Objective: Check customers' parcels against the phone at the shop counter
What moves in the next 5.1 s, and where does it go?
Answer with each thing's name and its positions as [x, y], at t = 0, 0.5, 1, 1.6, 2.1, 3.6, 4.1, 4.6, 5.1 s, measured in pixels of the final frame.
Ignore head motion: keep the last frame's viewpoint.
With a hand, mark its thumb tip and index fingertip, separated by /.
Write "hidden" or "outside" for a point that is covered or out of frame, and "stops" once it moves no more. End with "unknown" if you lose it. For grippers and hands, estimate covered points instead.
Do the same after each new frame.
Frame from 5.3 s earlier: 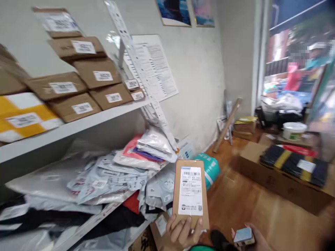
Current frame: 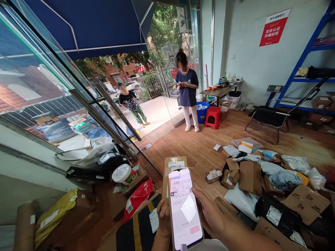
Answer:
flat brown cardboard parcel with white label: hidden hidden [164, 175] [154, 177] [146, 186] [169, 126] [175, 111] [175, 99] [187, 94]
smartphone: [185, 208] [180, 203] [173, 193] [163, 184] [162, 186] [184, 125] [185, 111] [184, 100] [197, 95]
right hand: [190, 187]/[182, 187] [186, 183]/[177, 181] [178, 182]/[175, 176] [167, 182]/[165, 172] [162, 172]/[160, 173] [186, 120]/[184, 123] [186, 108]/[186, 110] [186, 97]/[185, 99] [200, 92]/[199, 93]

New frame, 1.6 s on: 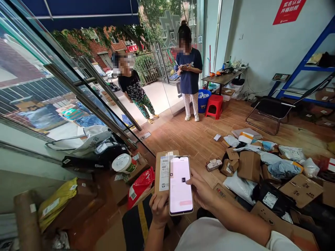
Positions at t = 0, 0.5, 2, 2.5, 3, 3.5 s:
flat brown cardboard parcel with white label: [164, 174] [155, 182] [175, 116] [179, 99] [177, 85] [189, 80]
smartphone: [181, 185] [178, 186] [192, 115] [191, 99] [188, 86] [202, 81]
left hand: [167, 197]/[172, 197] [158, 202]/[165, 201] [174, 124]/[180, 123] [179, 105]/[183, 103] [176, 90]/[179, 88] [187, 84]/[189, 82]
right hand: [186, 184]/[181, 170] [177, 171]/[174, 171] [194, 109]/[191, 112] [192, 95]/[191, 97] [190, 83]/[189, 85] [205, 78]/[203, 79]

